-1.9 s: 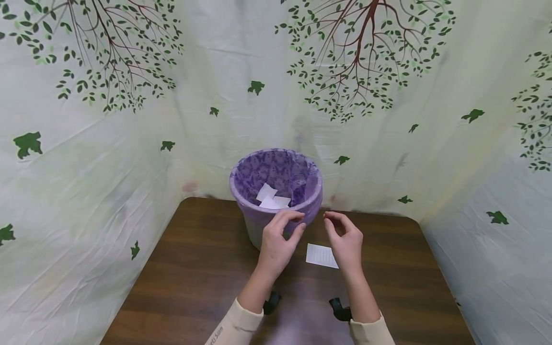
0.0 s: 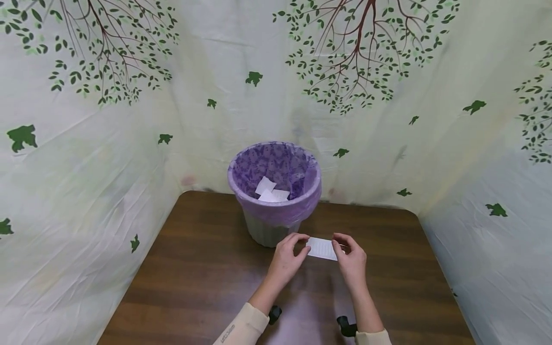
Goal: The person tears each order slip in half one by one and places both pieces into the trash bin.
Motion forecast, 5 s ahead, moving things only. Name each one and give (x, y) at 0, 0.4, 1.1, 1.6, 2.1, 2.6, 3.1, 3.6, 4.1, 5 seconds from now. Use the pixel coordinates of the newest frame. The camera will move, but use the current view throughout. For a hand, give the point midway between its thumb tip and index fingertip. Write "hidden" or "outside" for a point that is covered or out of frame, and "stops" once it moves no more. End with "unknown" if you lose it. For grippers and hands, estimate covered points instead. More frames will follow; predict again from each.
white paper order slip: (323, 248) (323, 248) (323, 248) (323, 248) (323, 248) (323, 248) (323, 248) (322, 247) (321, 250) (316, 263)
left hand: (302, 242) (303, 242) (307, 241) (309, 239) (310, 238) (313, 237) (310, 239) (309, 241) (310, 246) (305, 253)
right hand: (325, 238) (325, 238) (324, 241) (323, 240) (323, 235) (321, 235) (318, 238) (316, 240) (311, 247) (309, 252)

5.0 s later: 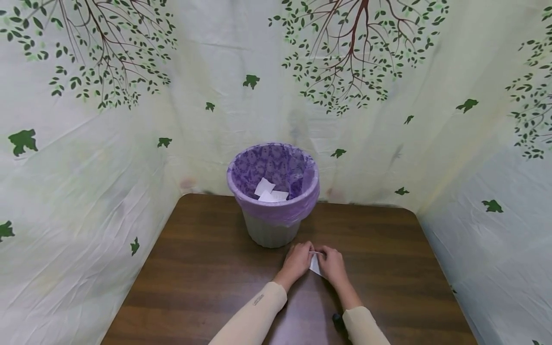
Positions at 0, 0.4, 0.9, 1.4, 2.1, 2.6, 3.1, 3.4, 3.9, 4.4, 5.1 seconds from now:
white paper order slip: (316, 263) (316, 265) (315, 264) (310, 265) (304, 263) (303, 263) (303, 263) (304, 263) (307, 263) stops
left hand: (304, 253) (303, 254) (302, 252) (299, 252) (294, 247) stops
right hand: (309, 253) (309, 253) (305, 250) (300, 252) (295, 248) (293, 248) (292, 247) (293, 247) (295, 247) stops

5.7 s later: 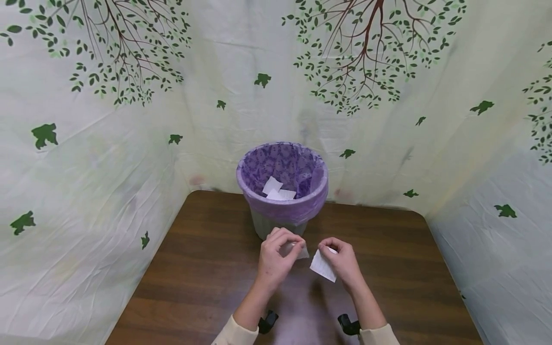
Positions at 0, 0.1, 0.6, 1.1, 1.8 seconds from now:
white paper order slip: (323, 265) (324, 265) (324, 246) (314, 219) (303, 189)
torn half of white order slip: (300, 251) (300, 250) (293, 235) (284, 205) (278, 180)
left hand: (297, 242) (296, 241) (288, 227) (280, 198) (274, 171)
right hand: (310, 246) (310, 245) (310, 226) (304, 200) (295, 170)

